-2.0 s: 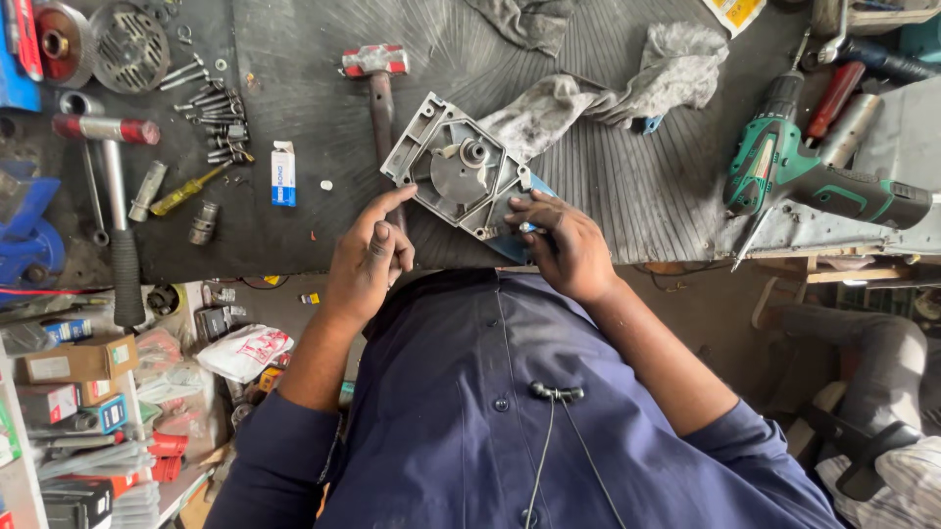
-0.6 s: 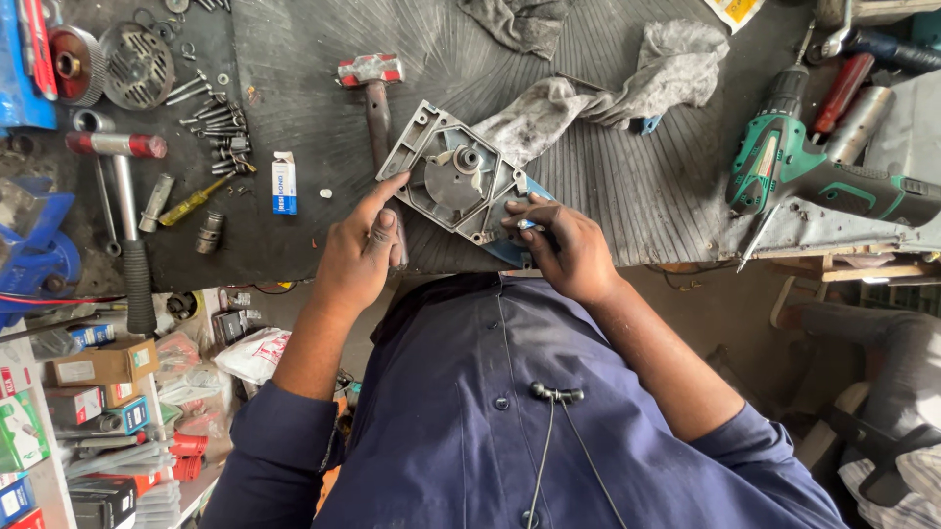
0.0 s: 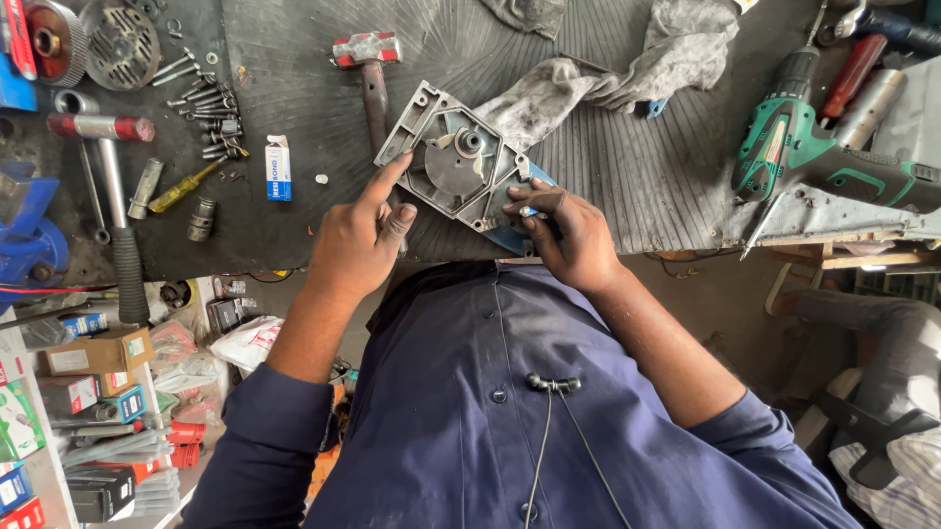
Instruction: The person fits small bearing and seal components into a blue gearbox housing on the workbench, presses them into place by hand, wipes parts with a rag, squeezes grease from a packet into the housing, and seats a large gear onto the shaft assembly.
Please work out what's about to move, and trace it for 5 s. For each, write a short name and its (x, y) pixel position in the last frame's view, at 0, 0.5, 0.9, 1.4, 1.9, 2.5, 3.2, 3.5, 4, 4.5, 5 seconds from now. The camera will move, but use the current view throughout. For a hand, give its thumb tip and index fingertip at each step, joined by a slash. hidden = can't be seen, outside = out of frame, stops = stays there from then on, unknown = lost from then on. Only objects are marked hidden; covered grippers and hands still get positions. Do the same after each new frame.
blue and grey metal gearbox housing: (465, 168) (456, 166) (436, 160) (374, 150) (349, 136) (320, 151) (286, 205) (299, 211) (310, 211) (317, 206) (322, 207)
small blue and white tube: (529, 212) (522, 210) (502, 206) (461, 179) (428, 145) (402, 150) (360, 192) (365, 198) (382, 195) (392, 193) (397, 194)
left hand: (418, 204)/(406, 152) (415, 227)/(396, 160) (397, 226)/(372, 153) (301, 150)/(319, 102) (268, 122)/(324, 66) (245, 143)/(288, 87) (230, 196)/(261, 146) (272, 205)/(295, 150) (269, 195)/(296, 153) (272, 190)/(304, 148) (276, 191)/(321, 158)
right hand: (525, 215)/(530, 209) (515, 213)/(520, 205) (498, 208)/(499, 202) (449, 174)/(452, 163) (422, 146)/(428, 136) (395, 147)/(405, 143) (350, 187)/(361, 180) (354, 194)/(367, 187) (374, 200)/(386, 193) (384, 197)/(395, 190) (387, 197)/(402, 193)

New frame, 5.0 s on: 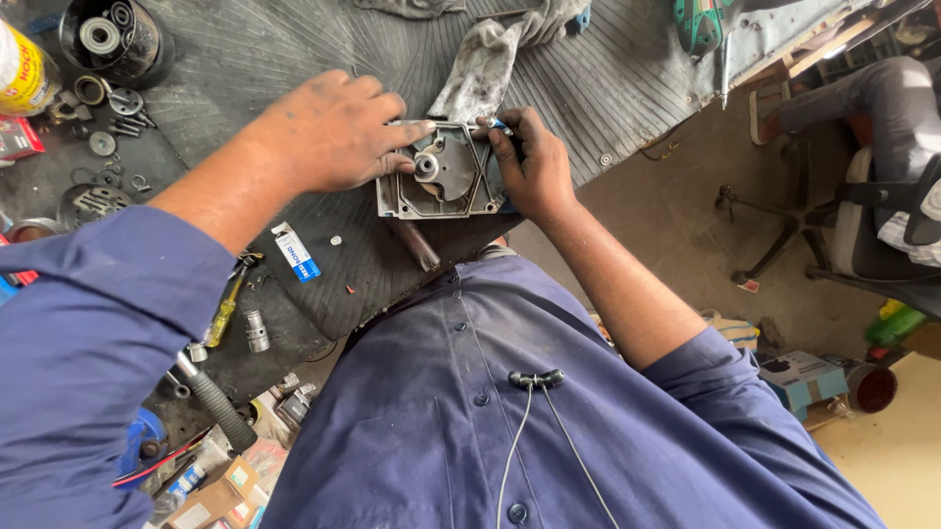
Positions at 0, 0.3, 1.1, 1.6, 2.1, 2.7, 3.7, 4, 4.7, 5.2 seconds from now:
blue and grey metal gearbox housing: (444, 170) (446, 168) (441, 140) (440, 150) (463, 131) (510, 89) (580, 96) (561, 110) (522, 125) (512, 123)
small blue and white tube: (498, 125) (500, 122) (495, 97) (492, 110) (534, 144) (575, 92) (617, 43) hidden hidden hidden
left hand: (407, 173)/(424, 128) (397, 154)/(406, 105) (310, 236)/(294, 211) (352, 234)/(342, 209) (487, 173)/(507, 137) (549, 73)/(541, 49) (592, 57)/outside (554, 87)/(517, 9) (524, 77)/outside (509, 73)/outside
right hand: (492, 132)/(501, 122) (495, 129)/(501, 120) (491, 101)/(490, 95) (491, 115)/(494, 111) (531, 149)/(542, 133) (571, 103)/(579, 81) (623, 62)/(603, 53) (564, 98)/(561, 61) (534, 95)/(531, 72) (526, 88)/(526, 71)

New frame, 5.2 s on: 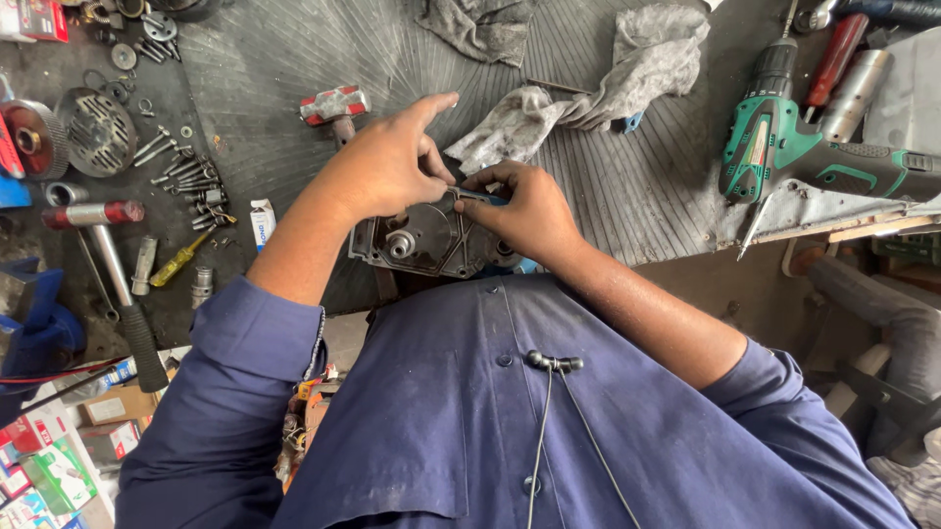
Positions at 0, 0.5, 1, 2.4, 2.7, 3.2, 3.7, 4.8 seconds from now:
blue and grey metal gearbox housing: (434, 235) (433, 224) (435, 232) (466, 244) (466, 245) (471, 240) (475, 240) (452, 226)
left hand: (444, 190)/(450, 96) (447, 186)/(461, 83) (442, 181)/(511, 94) (469, 264)/(462, 193) (479, 268)/(463, 197) (485, 243)/(459, 189) (473, 249)/(460, 193) (407, 118)/(399, 83)
right hand: (458, 209)/(474, 187) (461, 194)/(472, 177) (459, 204)/(471, 182) (474, 237)/(475, 193) (477, 236)/(479, 193) (489, 222)/(478, 190) (494, 215)/(481, 191) (537, 188)/(521, 174)

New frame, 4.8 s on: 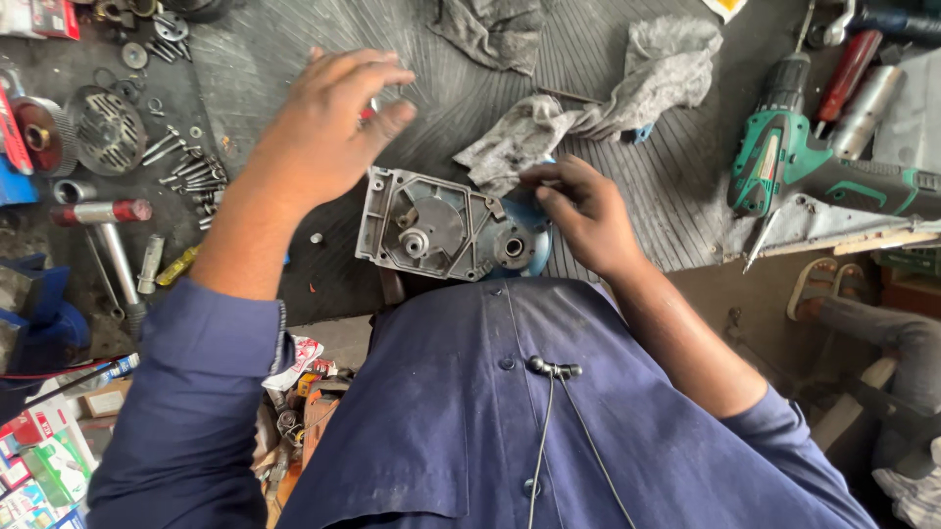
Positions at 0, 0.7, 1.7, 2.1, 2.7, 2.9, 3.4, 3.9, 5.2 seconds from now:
blue and grey metal gearbox housing: (448, 228) (448, 228) (453, 269) (424, 258) outside outside outside outside outside
small blue and white tube: hidden (569, 203) (644, 126) (644, 126) (644, 126) (644, 126) (644, 126) (644, 126) hidden
stained whitish rag: (588, 115) (614, 95) (588, 83) stops
steel vise handle rod: hidden hidden hidden hidden hidden (20, 411) (20, 411) (20, 411) outside
left hand: (414, 120)/(406, 84) (537, 139)/(532, 134) (503, 124)/(531, 102) (296, 350)/(258, 305) outside outside outside outside outside
right hand: (545, 193)/(528, 178) (577, 227)/(580, 229) (488, 330)/(501, 217) (477, 312)/(495, 208) outside/(259, 498) outside outside outside outside

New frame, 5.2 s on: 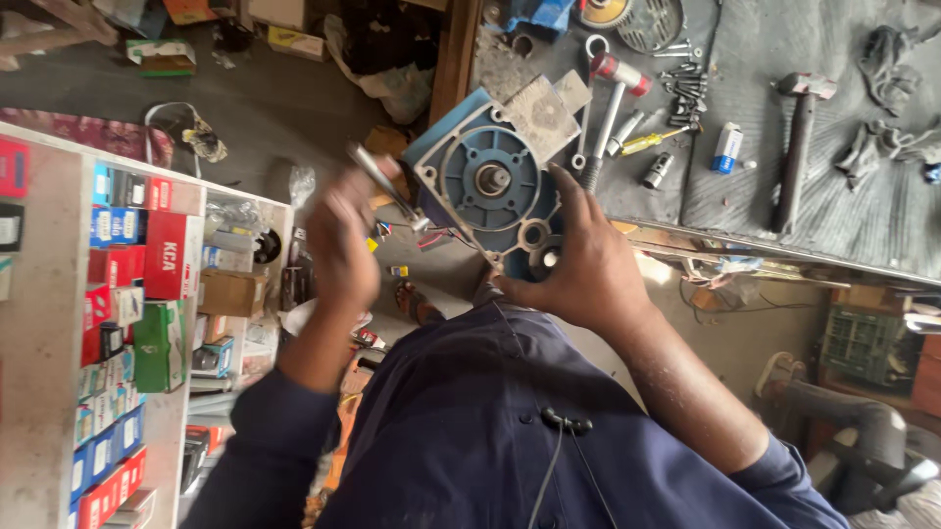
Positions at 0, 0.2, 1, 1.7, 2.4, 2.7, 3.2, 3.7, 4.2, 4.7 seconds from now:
blue and grey metal gearbox housing: (493, 188) (516, 173) (505, 187) (493, 183) (497, 185) (499, 184) (500, 185) (506, 185) (507, 188) (549, 197)
steel vise handle rod: (387, 185) (463, 272) (388, 168) (368, 151) (448, 246) (378, 159) (369, 144) (428, 204) hidden hidden
left hand: (330, 190)/(390, 159) (485, 315)/(496, 285) (298, 159)/(386, 174) (288, 85)/(358, 83) (504, 271)/(505, 254) (347, 98)/(392, 102) (306, 80)/(352, 78) (403, 146)/(427, 180) (456, 158)/(411, 121) (650, 217)/(640, 194)
right hand: (500, 280)/(560, 163) (536, 271)/(573, 161) (516, 284)/(564, 160) (517, 277)/(579, 151) (524, 279)/(589, 145) (525, 284)/(590, 147) (526, 287)/(592, 144) (535, 297)/(604, 165) (557, 290)/(627, 149) (714, 212)/(731, 171)

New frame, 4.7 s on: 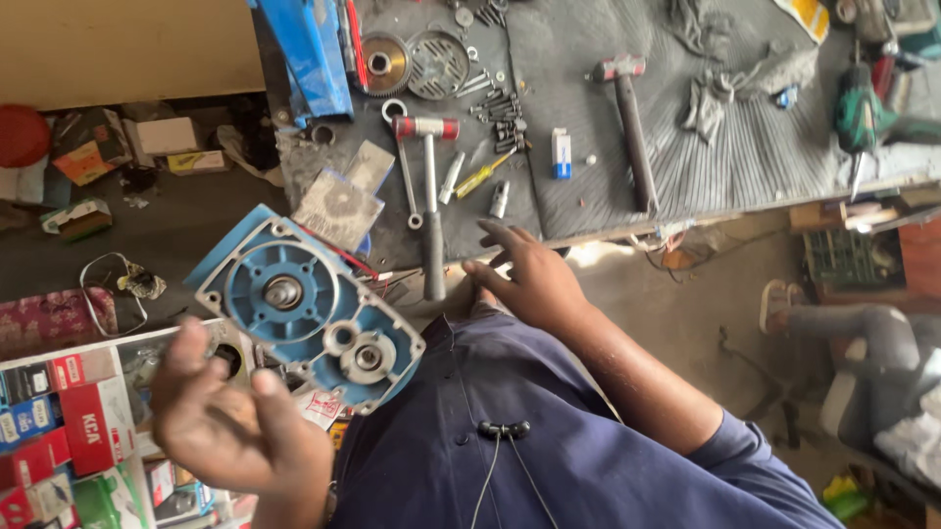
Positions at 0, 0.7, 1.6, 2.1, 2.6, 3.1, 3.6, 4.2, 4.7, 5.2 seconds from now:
stained whitish rag: (747, 85) (747, 85) (747, 85) (747, 85) (747, 85) (747, 85) (747, 85) (759, 45) (579, 193) (596, 209)
small metal bearing ring: hidden hidden hidden (684, 66) (574, 193) (525, 245) (624, 179) (657, 118) hidden hidden
left hand: (267, 369)/(221, 364) outside outside (706, 75)/(703, 46) (592, 211)/(546, 192) (529, 257)/(500, 224) (623, 190)/(618, 184) (655, 124)/(650, 123) (704, 112)/(693, 105) (722, 92)/(710, 82)
right hand: (466, 271)/(482, 219) (675, 100)/(676, 52) (686, 55)/(692, 23) (688, 77)/(663, 78) (592, 196)/(565, 178) (539, 243)/(522, 242) (683, 114)/(679, 111) (852, 16)/(856, 16) (715, 110)/(711, 91) (703, 95)/(703, 96)

